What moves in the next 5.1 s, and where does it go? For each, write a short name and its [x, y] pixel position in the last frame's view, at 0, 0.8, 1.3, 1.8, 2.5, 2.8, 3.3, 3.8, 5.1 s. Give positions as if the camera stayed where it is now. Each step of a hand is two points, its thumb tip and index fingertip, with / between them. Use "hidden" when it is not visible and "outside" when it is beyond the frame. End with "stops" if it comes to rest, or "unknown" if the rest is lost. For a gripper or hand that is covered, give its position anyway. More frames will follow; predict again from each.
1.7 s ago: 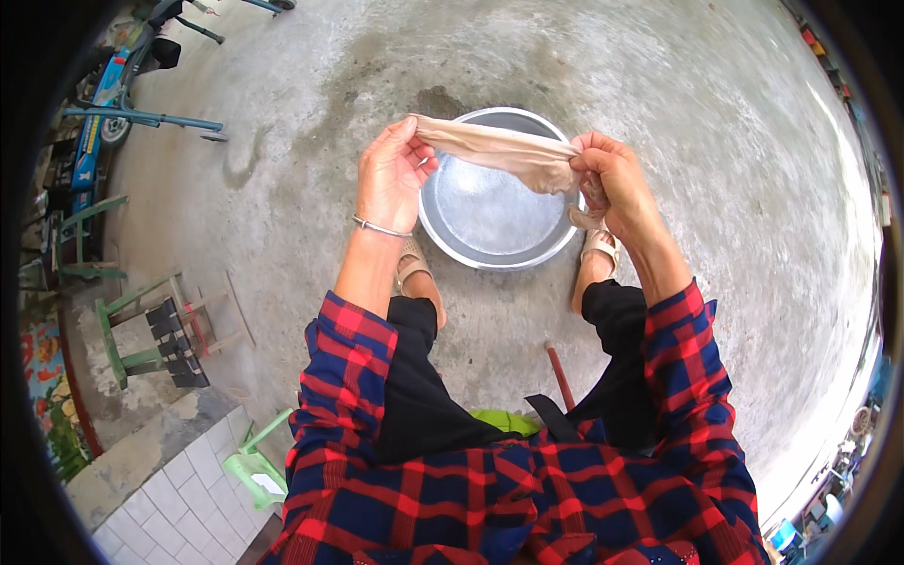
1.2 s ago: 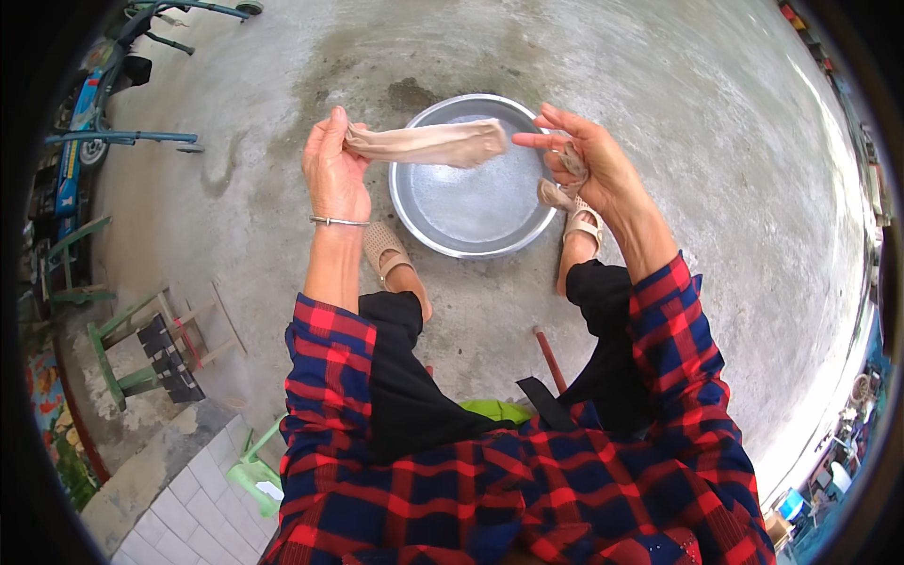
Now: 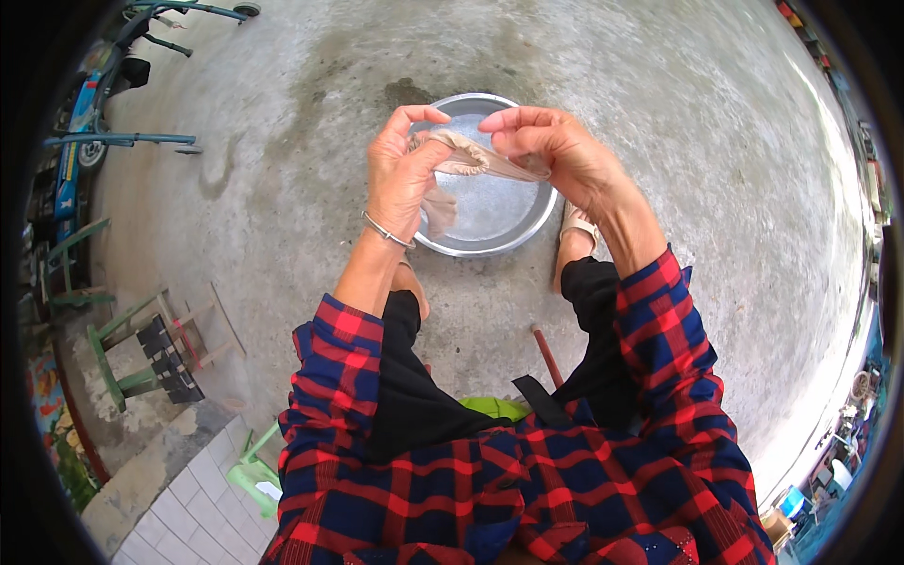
pair of sheer beige socks: [466, 157] [481, 159] [471, 139] [484, 160] [472, 134] [476, 133] [429, 119] [480, 116] [491, 163]
left hand: [452, 141]/[443, 132] [500, 154]/[482, 147] [385, 128]/[391, 118] [461, 151]/[467, 144] [403, 120]/[388, 118] [396, 112]/[392, 111] [342, 104]/[339, 107] [350, 112]/[336, 113] [469, 163]/[474, 112]
right hand: [505, 141]/[493, 131] [485, 126]/[484, 143] [523, 124]/[514, 126] [518, 130]/[505, 131] [541, 110]/[537, 113] [534, 112]/[530, 112] [536, 121]/[530, 110] [553, 94]/[557, 84] [494, 142]/[490, 130]

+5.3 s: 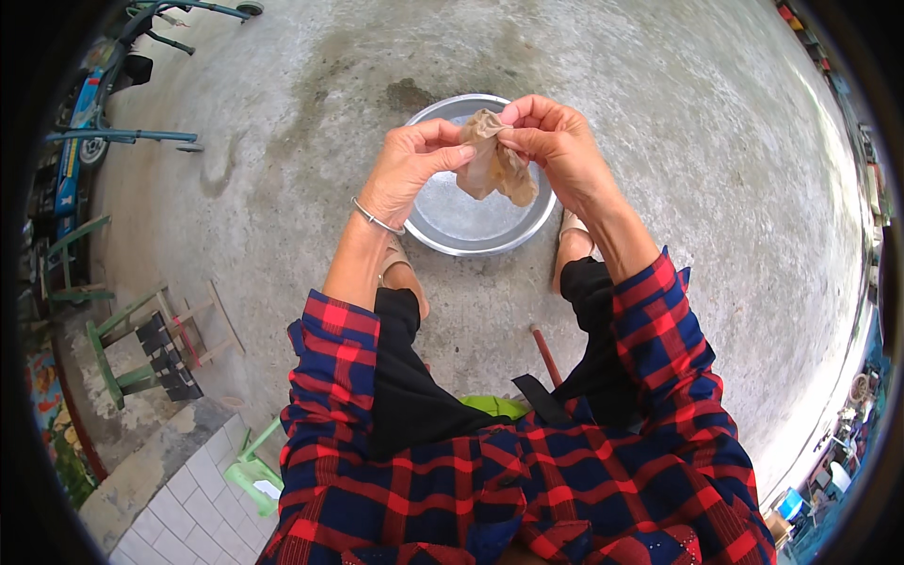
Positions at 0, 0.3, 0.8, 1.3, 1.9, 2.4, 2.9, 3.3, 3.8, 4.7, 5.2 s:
pair of sheer beige socks: [492, 160] [496, 146] [491, 145] [441, 186] [475, 195] [485, 123] [454, 145] hidden hidden hidden hidden
left hand: [470, 154]/[473, 140] [468, 152]/[465, 141] [488, 169]/[494, 145] [462, 191]/[442, 162] [461, 188]/[468, 177] [483, 111]/[494, 107] [449, 125]/[458, 115] [433, 114]/[463, 95] [458, 119]/[481, 100] [434, 112]/[470, 93] [447, 100]/[463, 98]
right hand: [505, 131]/[504, 123] [516, 119]/[517, 108] [515, 117]/[508, 101] [555, 162]/[556, 148] [567, 160]/[566, 156] [534, 137]/[523, 117] [471, 139]/[473, 129] [433, 121]/[454, 100] [455, 89]/[470, 84] [430, 103]/[463, 75] [515, 56]/[505, 67]

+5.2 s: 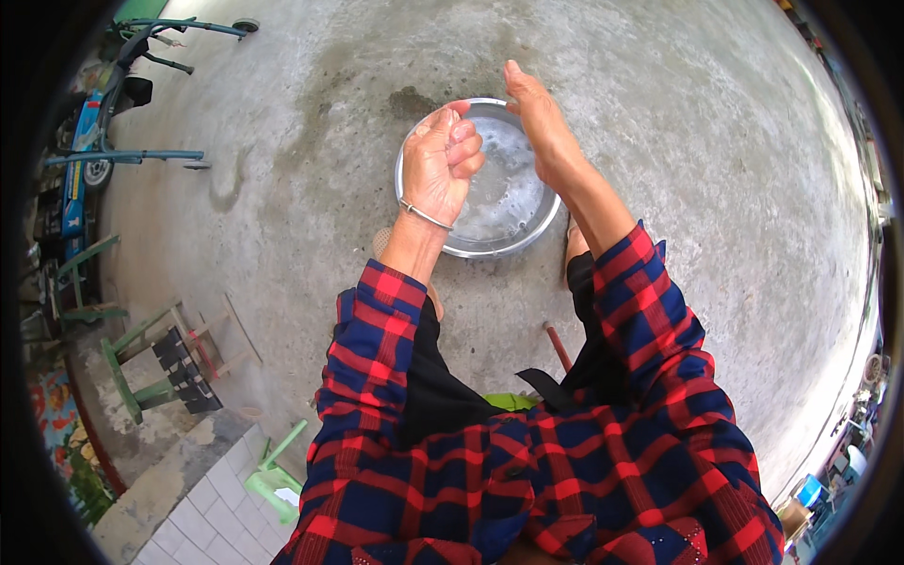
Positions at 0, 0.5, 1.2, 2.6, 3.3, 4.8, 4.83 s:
pair of sheer beige socks: hidden [448, 141] [471, 132] [472, 89] [518, 115] [499, 115] [499, 115]
left hand: [450, 108]/[465, 104] [410, 99]/[440, 125] [464, 130]/[468, 105] [386, 104]/[389, 98] [422, 121]/[431, 91] [448, 121]/[481, 123] [444, 120]/[477, 121]
right hand: [512, 62]/[504, 71] [501, 82]/[496, 92] [485, 114]/[484, 112] [563, 72]/[559, 66] [538, 86]/[518, 85] [540, 71]/[523, 60] [545, 70]/[529, 59]

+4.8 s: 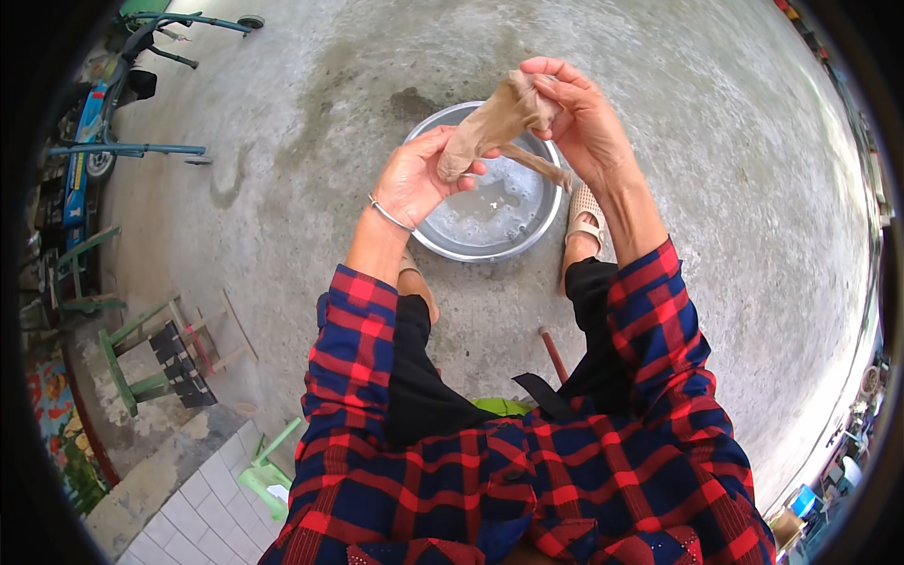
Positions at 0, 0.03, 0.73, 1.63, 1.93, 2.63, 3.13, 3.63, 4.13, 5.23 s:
pair of sheer beige socks: [497, 120] [497, 120] [460, 156] [467, 178] [471, 123] [437, 142] [440, 160] [466, 146] [461, 148] [472, 155]
orange and white detergent bag: hidden hidden hidden hidden hidden [672, 305] [624, 303] [617, 304] stops
left hand: [446, 126]/[479, 128] [441, 124]/[475, 126] [450, 141]/[446, 138] [457, 171]/[454, 168] [460, 121]/[459, 116] [428, 124]/[447, 117] [444, 129]/[455, 138] [474, 135]/[469, 138] [444, 119]/[442, 122] [453, 123]/[455, 130]
right hand: [539, 77]/[523, 66] [544, 76]/[529, 64] [560, 108]/[572, 91] [571, 143]/[556, 133] [495, 151]/[483, 116] [680, 164]/[658, 140] [635, 331]/[632, 321] [630, 315]/[626, 311] [630, 312]/[627, 314] [626, 321]/[622, 322]

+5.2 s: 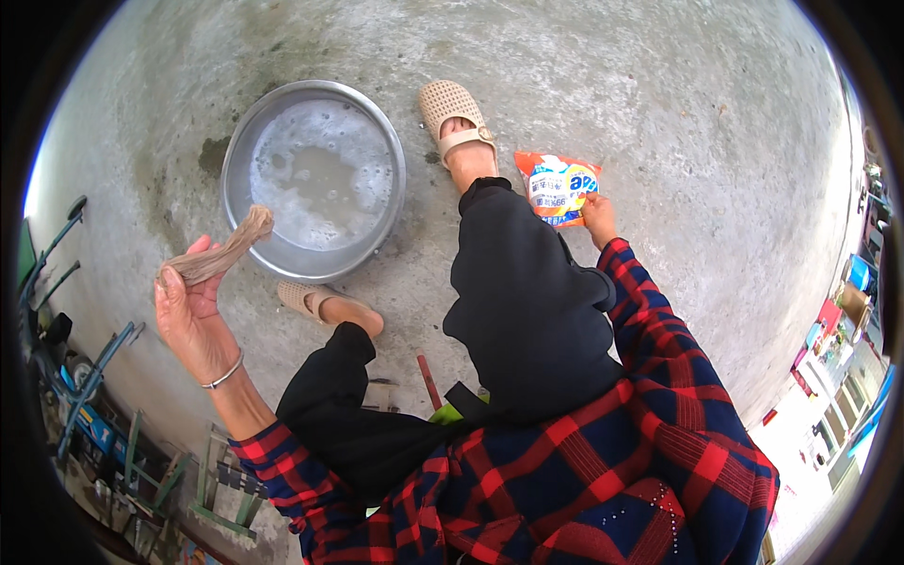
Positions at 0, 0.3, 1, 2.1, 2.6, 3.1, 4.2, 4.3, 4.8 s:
pair of sheer beige socks: [218, 253] [227, 250] [209, 278] [207, 268] [158, 324] [161, 312] stops
left hand: [165, 269]/[185, 249] [167, 271]/[186, 251] [167, 293]/[182, 276] [169, 284]/[177, 245] [143, 335]/[142, 304] [146, 325]/[136, 278] [133, 341]/[132, 288] [130, 344]/[129, 290] [149, 319]/[159, 296]
right hand: [581, 197]/[578, 199] [578, 189]/[581, 191] [578, 185]/[583, 186] [162, 296]/[177, 286] [162, 317]/[154, 316] [155, 304]/[136, 309] [176, 280]/[158, 246] [183, 308]/[165, 274] [162, 328]/[150, 328]

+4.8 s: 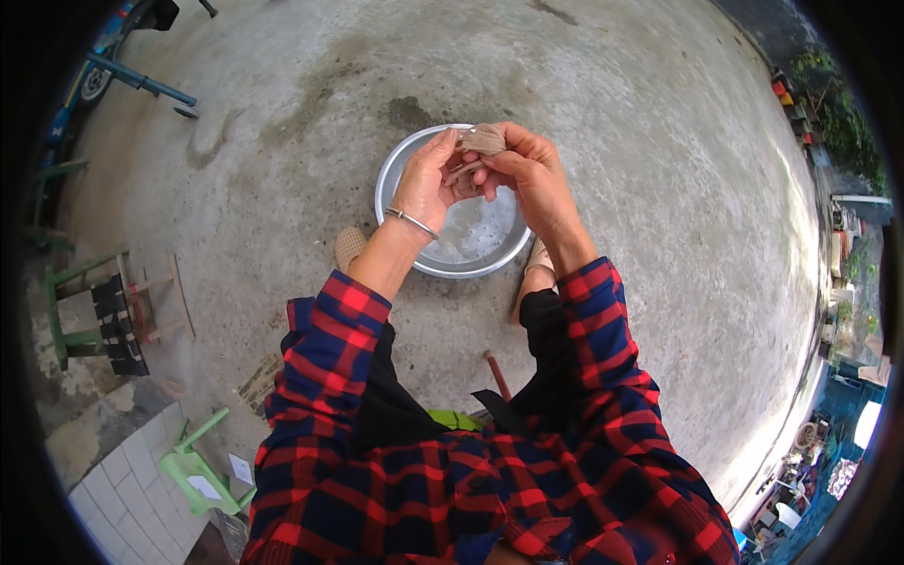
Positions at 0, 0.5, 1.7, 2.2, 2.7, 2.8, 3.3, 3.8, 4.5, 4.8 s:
pair of sheer beige socks: [477, 147] [464, 146] [464, 193] [463, 196] [466, 199] [465, 197] [462, 191] [459, 185] [463, 190] hidden
left hand: [453, 134]/[475, 141] [452, 133]/[460, 127] [448, 139]/[459, 168] [452, 142]/[464, 169] [459, 148]/[459, 176] [446, 142]/[449, 170] [452, 134]/[466, 155] [445, 132]/[463, 154] [453, 136]/[473, 160] [452, 137]/[464, 164]
right hand: [491, 156]/[474, 142] [491, 146]/[480, 144] [461, 141]/[479, 163] [462, 148]/[479, 149] [476, 147]/[490, 141] [447, 169]/[459, 161] [457, 158]/[470, 150] [465, 139]/[478, 143] [458, 152]/[474, 164] [448, 161]/[466, 177]

